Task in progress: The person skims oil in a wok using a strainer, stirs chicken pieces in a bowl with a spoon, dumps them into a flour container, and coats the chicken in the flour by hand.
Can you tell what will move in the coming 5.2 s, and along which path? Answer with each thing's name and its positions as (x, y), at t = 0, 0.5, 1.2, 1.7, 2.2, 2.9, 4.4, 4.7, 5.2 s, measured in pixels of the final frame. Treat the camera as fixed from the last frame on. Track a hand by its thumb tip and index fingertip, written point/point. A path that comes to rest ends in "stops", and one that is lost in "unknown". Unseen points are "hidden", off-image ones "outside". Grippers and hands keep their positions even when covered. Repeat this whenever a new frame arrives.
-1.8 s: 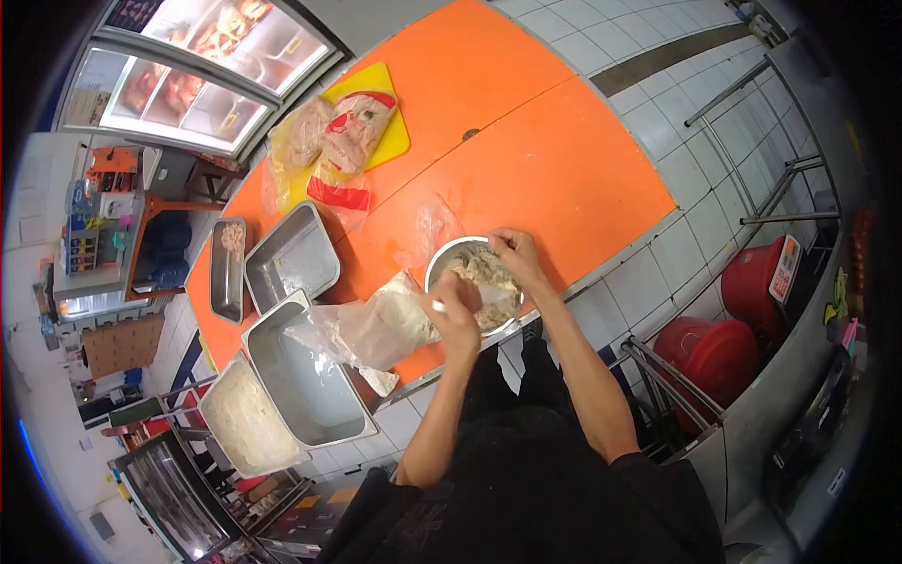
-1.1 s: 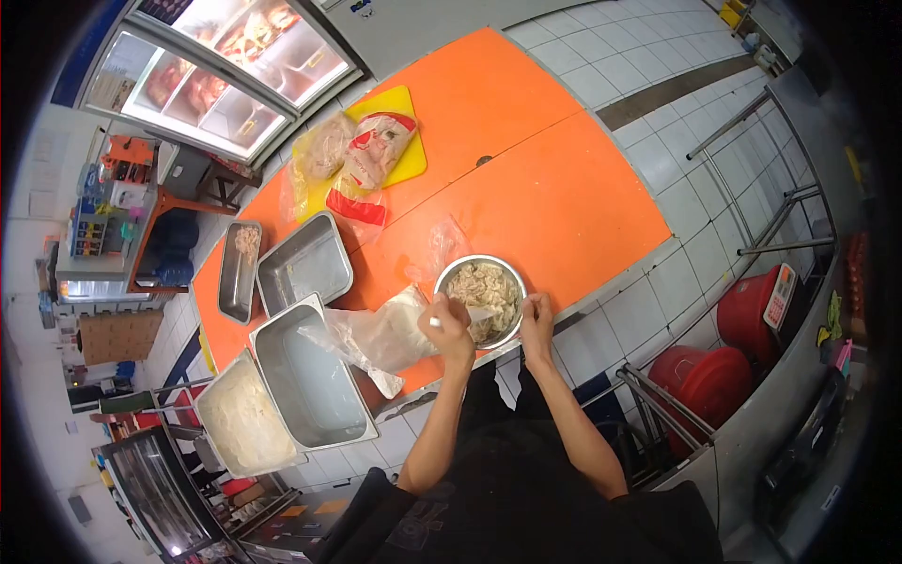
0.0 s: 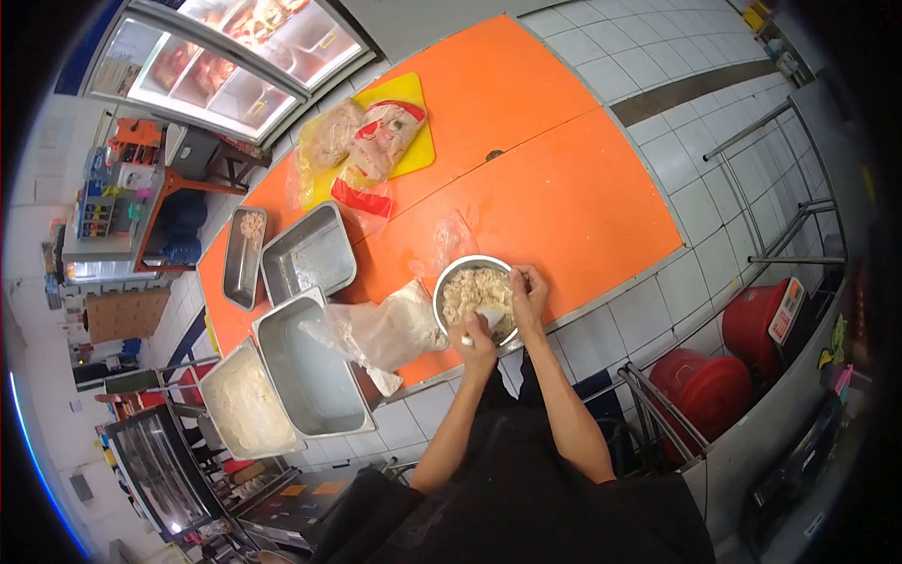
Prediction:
round steel mixing bowl: (478, 300) (491, 309) (241, 431) (191, 436) (190, 441) (198, 424) (185, 429) (185, 425) (193, 432)
white plastic spoon: (481, 326) (371, 390) (237, 458) (181, 468) (176, 444) (199, 440) (188, 446) (186, 455) (203, 434)
batch of marinated chicken pieces: (475, 296) (505, 267) (298, 332) (215, 381) (246, 405) (259, 398) (266, 408) stops
left hand: (465, 311)/(473, 336) (492, 302)/(503, 303) (228, 457)/(224, 446) (173, 467)/(186, 470) (167, 443)/(179, 449) (192, 434)/(203, 442) (181, 441)/(193, 449) (180, 451)/(191, 459) (193, 428)/(199, 433)
right hand: (513, 276)/(510, 278) (517, 296)/(528, 296) (241, 441)/(251, 433) (183, 424)/(188, 422) (185, 432)/(185, 429) (202, 424)/(201, 428) (190, 433)/(190, 437) (191, 427)/(190, 432) (196, 432)/(196, 436)

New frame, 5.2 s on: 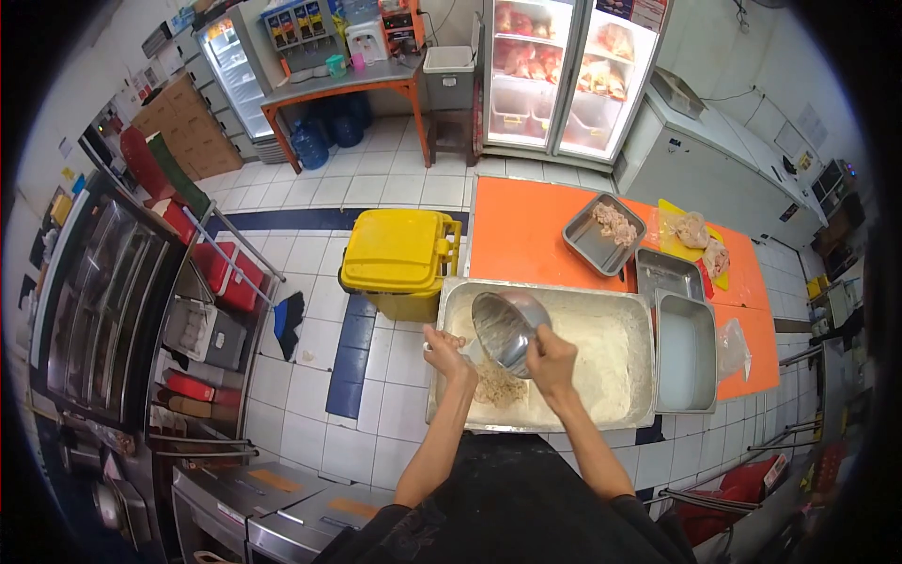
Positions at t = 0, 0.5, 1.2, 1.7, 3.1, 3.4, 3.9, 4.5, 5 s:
round steel mixing bowl: (512, 333) (502, 334) (546, 341) (546, 339) (552, 331) (566, 330) (763, 359) (743, 369) (743, 371)
white plastic spoon: (457, 348) (451, 354) (521, 366) (498, 364) (477, 358) (536, 317) (741, 364) (731, 373) (744, 369)
left hand: (425, 326)/(440, 343) (415, 331)/(431, 349) (528, 397)/(513, 404) (516, 386)/(499, 392) (456, 346)/(456, 370) (508, 304)/(508, 334) (653, 338)/(643, 323) (609, 387)/(602, 381) (607, 359)/(611, 351)
right hand: (536, 338)/(543, 344) (534, 337)/(539, 345) (585, 344)/(583, 350) (590, 343)/(594, 350) (590, 337)/(585, 333) (599, 335)/(592, 341) (772, 378)/(767, 376) (744, 385)/(733, 393) (684, 391)/(683, 388)

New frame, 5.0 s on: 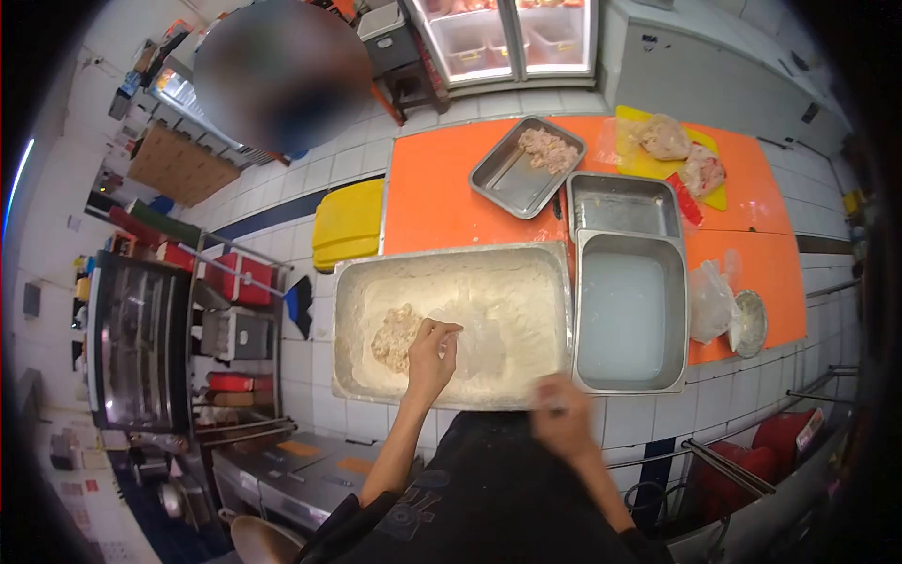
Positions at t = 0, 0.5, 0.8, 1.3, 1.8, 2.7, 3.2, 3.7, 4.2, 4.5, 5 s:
batch of marinated chicken pieces: (399, 338) (399, 338) (399, 338) (399, 338) (399, 338) (399, 338) (399, 338) (399, 338) (399, 338) (412, 339) (420, 331)
left hand: (455, 340)/(460, 330) (453, 359)/(460, 353) (474, 363)/(470, 348) (467, 388)/(468, 360) unknown
right hand: (537, 395)/(541, 389) (440, 343)/(437, 333) (491, 332)/(485, 306) (517, 295)/(502, 282) unknown

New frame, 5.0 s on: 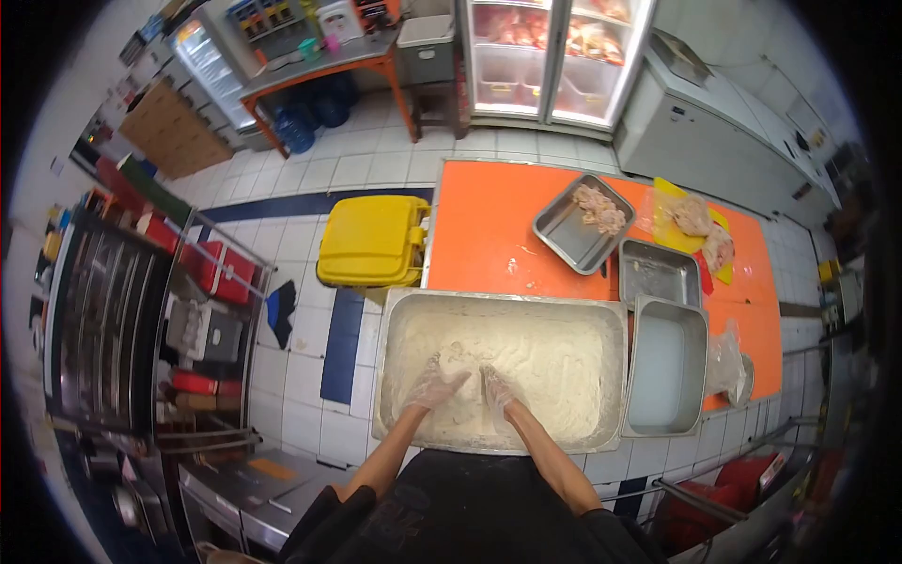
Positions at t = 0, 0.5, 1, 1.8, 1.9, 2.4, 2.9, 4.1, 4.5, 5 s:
batch of marinated chicken pieces: (462, 371) (503, 371) (509, 362) (517, 372) (509, 372) (504, 367) (510, 358) (498, 361) (485, 364) (495, 375)
left hand: (462, 373)/(438, 358) (444, 384)/(448, 374) (488, 383)/(478, 368) (495, 375)/(499, 361) (483, 377)/(479, 370) (458, 416)/(462, 409) (513, 372)/(492, 356) (515, 365)/(515, 358) (491, 346)/(488, 342) (485, 378)/(487, 366)
right hand: (486, 377)/(489, 370) (545, 378)/(547, 368) (529, 384)/(532, 360) (537, 374)/(540, 368) (526, 375)/(531, 369) (551, 396)/(553, 387) (533, 372)/(539, 358) (520, 377)/(522, 361) (494, 371)/(504, 350) (510, 385)/(509, 371)

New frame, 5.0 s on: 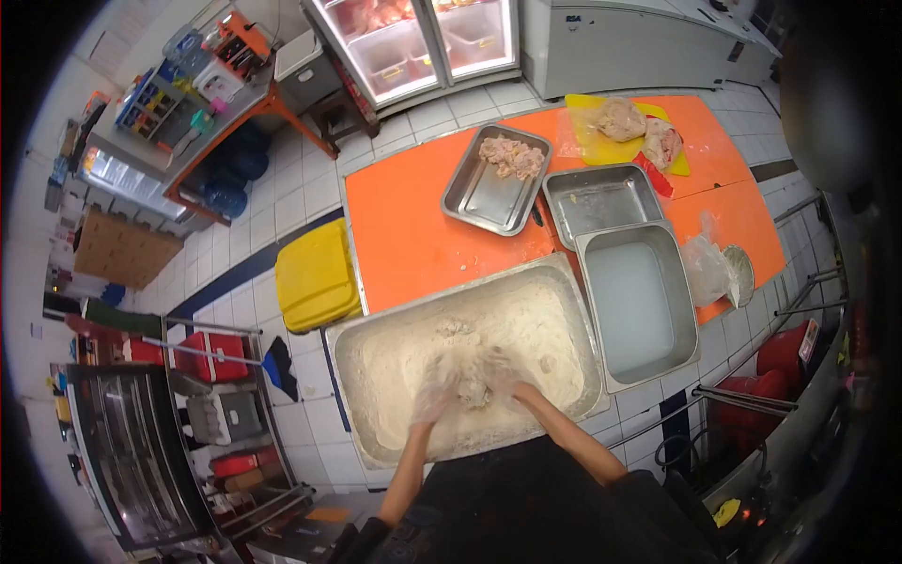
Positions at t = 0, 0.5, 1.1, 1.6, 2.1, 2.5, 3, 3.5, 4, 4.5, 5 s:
left hand: (448, 379)/(446, 366) (457, 346)/(454, 347) (461, 398)/(459, 379) (463, 375)/(460, 361) (458, 373)/(452, 359) (456, 343)/(453, 334) (459, 378)/(457, 369) (467, 374)/(459, 359) (462, 366)/(458, 354) (443, 386)/(438, 374) (442, 358)/(434, 347)
right hand: (480, 374)/(476, 360) (467, 350)/(469, 336) (508, 384)/(506, 349) (497, 377)/(499, 358) (471, 378)/(481, 353) (474, 348)/(480, 334) (481, 381)/(471, 365) (466, 367)/(474, 349) (480, 357)/(483, 345) (490, 378)/(487, 348) (471, 350)/(474, 329)

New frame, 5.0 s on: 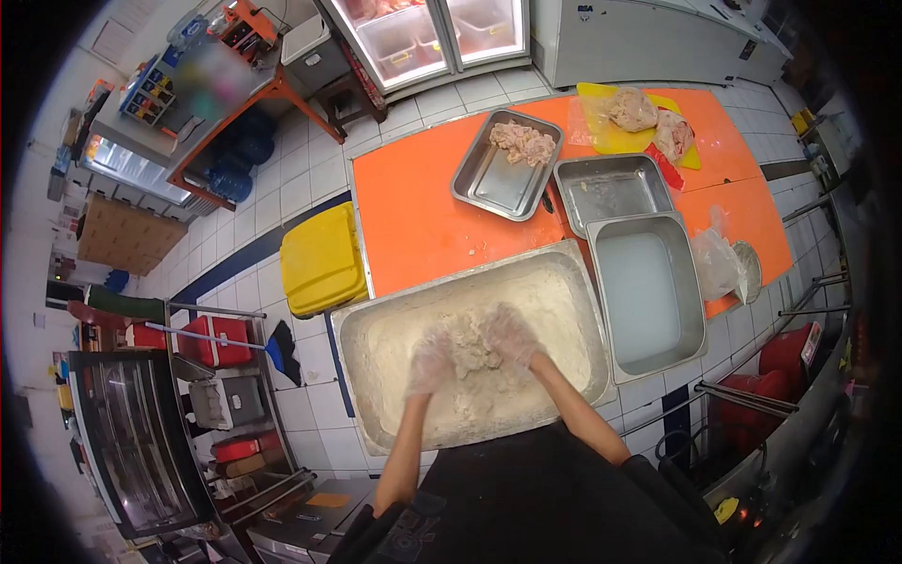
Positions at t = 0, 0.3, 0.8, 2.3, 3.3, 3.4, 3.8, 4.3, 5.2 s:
left hand: (449, 343)/(441, 332) (457, 343)/(445, 336) (448, 354)/(453, 346) (441, 374)/(440, 360) (457, 367)/(454, 349) (466, 367)/(461, 347) (483, 370)/(480, 365) (477, 358)/(478, 342) (442, 383)/(439, 376)
right hand: (479, 335)/(482, 315) (469, 343)/(483, 317) (499, 359)/(492, 339) (494, 368)/(495, 345) (492, 354)/(497, 336) (479, 356)/(482, 339) (500, 329)/(497, 326) (497, 346)/(493, 328) (522, 344)/(524, 328)

